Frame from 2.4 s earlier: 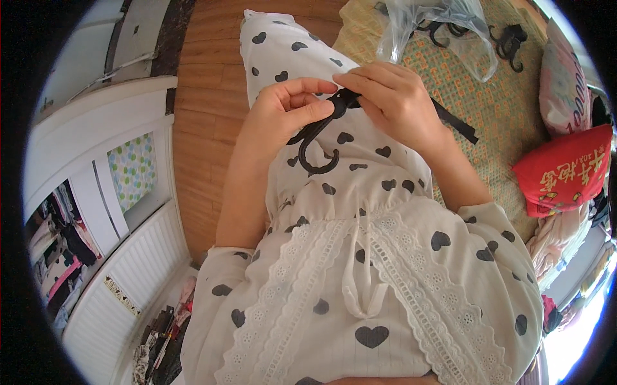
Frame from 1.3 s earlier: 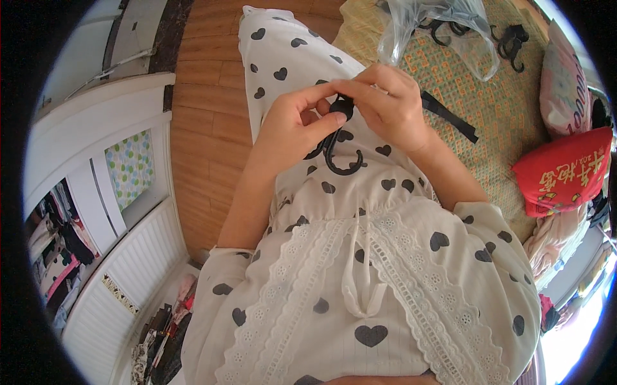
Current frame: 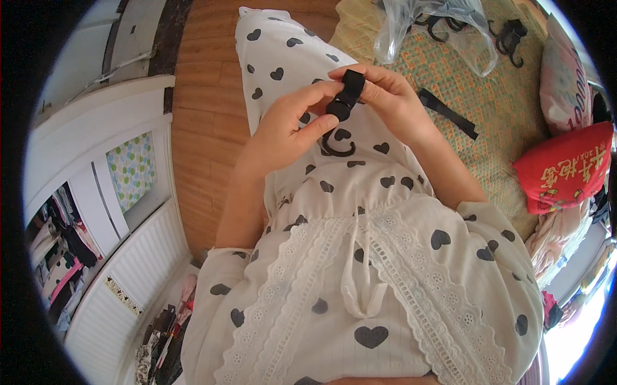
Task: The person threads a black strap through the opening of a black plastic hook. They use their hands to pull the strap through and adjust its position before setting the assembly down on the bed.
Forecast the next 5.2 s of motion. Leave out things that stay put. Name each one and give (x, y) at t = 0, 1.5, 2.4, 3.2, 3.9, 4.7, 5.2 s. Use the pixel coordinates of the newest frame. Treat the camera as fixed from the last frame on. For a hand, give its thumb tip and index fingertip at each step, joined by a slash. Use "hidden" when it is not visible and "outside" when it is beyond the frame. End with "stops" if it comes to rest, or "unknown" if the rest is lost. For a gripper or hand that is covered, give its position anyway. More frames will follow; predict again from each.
black plastic hook with looped strap: (337, 113) (330, 132) (340, 113) (335, 108) (337, 111) (337, 135) (395, 64)
left hand: (335, 120)/(345, 92) (333, 132)/(332, 99) (342, 114)/(342, 91) (334, 102)/(332, 88) (346, 112)/(340, 87) (334, 109)/(340, 104) (370, 58)/(375, 42)
right hand: (355, 84)/(337, 75) (353, 98)/(329, 78) (361, 87)/(352, 98) (351, 82)/(341, 88) (347, 84)/(351, 81) (347, 95)/(337, 84) (398, 82)/(390, 79)

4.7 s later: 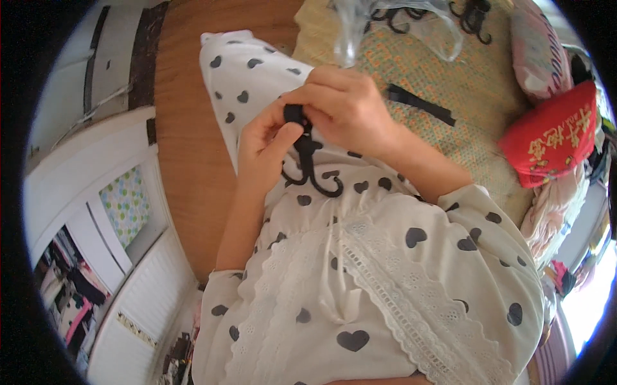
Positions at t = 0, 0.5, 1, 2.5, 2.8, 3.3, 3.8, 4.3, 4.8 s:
black plastic hook with looped strap: (305, 149) (353, 66) (481, 32) (479, 26) stops
black plastic double hook: hidden hidden hidden (382, 42) (343, 78) (299, 108) (290, 111) (284, 88) (284, 88)
black fabric strap: (421, 105) (421, 105) (421, 105) (421, 105) (421, 105) (410, 100) (353, 78) (342, 57) (341, 67)
black fabric strap: (423, 106) (423, 106) (423, 106) (423, 106) (423, 106) (412, 101) (355, 80) (342, 57) (401, 66)
clear plastic bag: (390, 21) (390, 21) (390, 21) outside (381, 9) stops
left hand: (300, 123)/(304, 118) (327, 66)/(331, 48) (333, 97)/(335, 80) (325, 38)/(302, 4) (334, 71)/(340, 61) (292, 99)/(303, 81) (288, 110)/(271, 78) (352, 94)/(338, 99) (314, 72)/(304, 78)
right hand: (310, 108)/(296, 100) (359, 85)/(351, 83) (491, 26)/(493, 29) (383, 57)/(397, 46) (347, 101)/(364, 88) (427, 112)/(432, 103) (371, 89)/(369, 83) (362, 66)/(356, 76) (430, 54)/(428, 60)

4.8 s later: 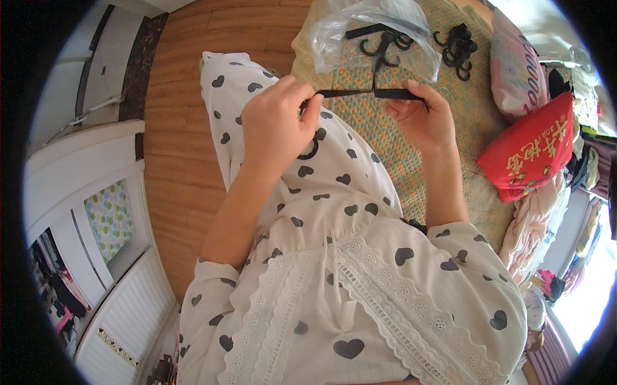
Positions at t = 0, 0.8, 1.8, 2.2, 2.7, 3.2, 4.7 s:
black plastic double hook: (308, 149) (308, 149) (308, 149) (288, 132) (290, 125) (290, 126) (286, 120)
black fabric strap: (339, 93) (275, 62) (334, 94) (376, 100) (328, 140) (330, 158) (334, 151)
black fabric strap: (390, 93) (385, 61) (381, 64) stops
left hand: (313, 96)/(303, 101) (253, 110)/(251, 123) (307, 138)/(295, 148) (281, 119)/(268, 121) (294, 129)/(276, 122) (295, 131)/(282, 119) (289, 122)/(282, 122)
right hand: (416, 82)/(414, 87) (398, 67)/(401, 67) (353, 91)/(336, 78) (386, 65)/(375, 64) (321, 111)/(309, 116) (311, 127)/(318, 141) (310, 119)/(306, 128)

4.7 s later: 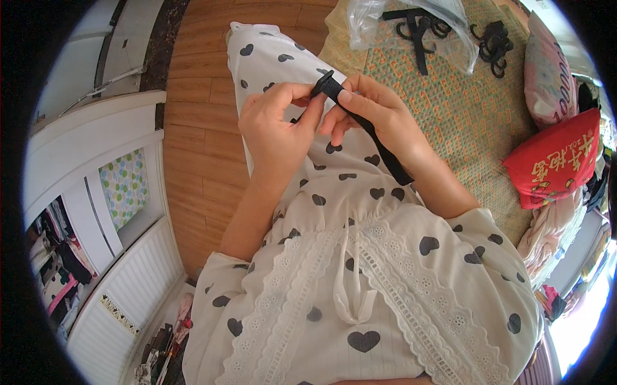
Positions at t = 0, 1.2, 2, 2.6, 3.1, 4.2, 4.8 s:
black plastic double hook: (316, 92) (317, 112) (313, 129) (300, 127) (313, 133) (309, 118) (300, 116)
black fabric strap: (368, 127) (356, 127) (308, 104) (308, 112) (308, 91) (314, 99) (307, 99)
left hand: (320, 95)/(312, 94) (310, 93)/(312, 94) (265, 61)/(273, 66) (278, 69)/(273, 59) (289, 78)/(278, 67) (287, 91)/(278, 78) (270, 81)/(266, 70)
right hand: (343, 93)/(338, 102) (341, 91)/(333, 97) (334, 127)/(325, 116) (323, 139)/(320, 130) (324, 111)/(334, 115) (343, 119)/(334, 110) (336, 136)/(323, 134)

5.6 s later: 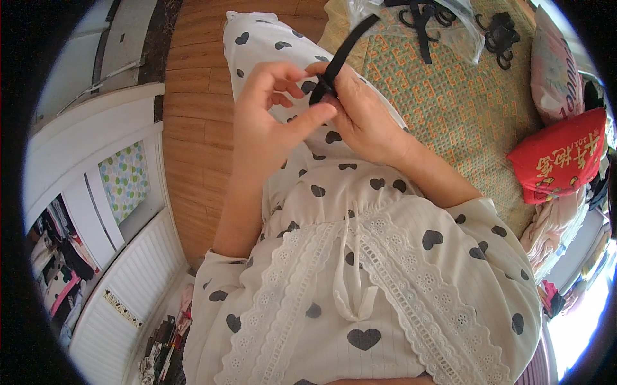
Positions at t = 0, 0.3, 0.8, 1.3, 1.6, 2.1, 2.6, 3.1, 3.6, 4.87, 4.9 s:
black plastic double hook: (326, 87) (333, 92) (377, 77) (357, 86) (354, 93) (356, 88) (354, 89) (355, 88) (347, 102) stops
black fabric strap: (340, 58) (350, 74) (317, 76) (327, 106) (333, 115) (307, 125) (332, 100) (330, 94) (298, 107) (338, 82) (338, 82)
left hand: (323, 102)/(301, 71) (322, 94)/(316, 81) (293, 98)/(291, 97) (323, 93)/(326, 88) (323, 88)/(330, 91) (320, 90)/(328, 89) (324, 97)/(331, 100) (317, 94)/(323, 95) (320, 106)/(322, 108) (332, 89)/(336, 95) (332, 89)/(336, 94)
right hand: (331, 104)/(313, 75) (328, 112)/(311, 73) (368, 69)/(349, 50) (332, 90)/(321, 84) (348, 107)/(331, 79) (345, 109)/(348, 65) (342, 111)/(349, 72) (345, 111)/(350, 73) (338, 127)/(339, 90) (349, 89)/(345, 69) (352, 85)/(346, 70)

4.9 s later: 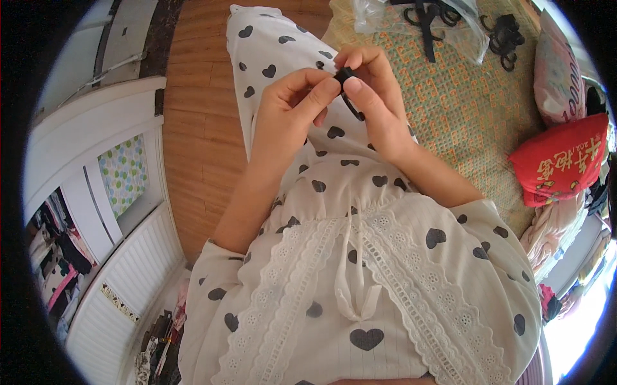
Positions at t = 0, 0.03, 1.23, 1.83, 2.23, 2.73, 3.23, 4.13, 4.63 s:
black plastic double hook: (349, 96) (348, 96) (329, 86) (352, 96) (349, 97) (349, 99) (296, 118) (315, 98) (324, 89)
black fabric strap: (340, 77) (340, 78) (339, 71) (353, 64) (348, 70) (339, 68) (315, 100) (321, 120) (318, 101)
left hand: (334, 84)/(338, 91) (334, 84)/(338, 89) (334, 93)/(324, 70) (331, 111)/(339, 95) (341, 113)/(328, 107) (326, 108)/(316, 108) (289, 68)/(287, 78) (333, 92)/(320, 68) (309, 97)/(304, 91)
right hand: (351, 84)/(348, 65) (354, 80)/(349, 65) (342, 79)/(338, 76) (354, 72)/(352, 74) (351, 73)/(349, 61) (345, 75)/(347, 57) (338, 131)/(325, 113) (329, 135)/(318, 126) (334, 124)/(324, 117)

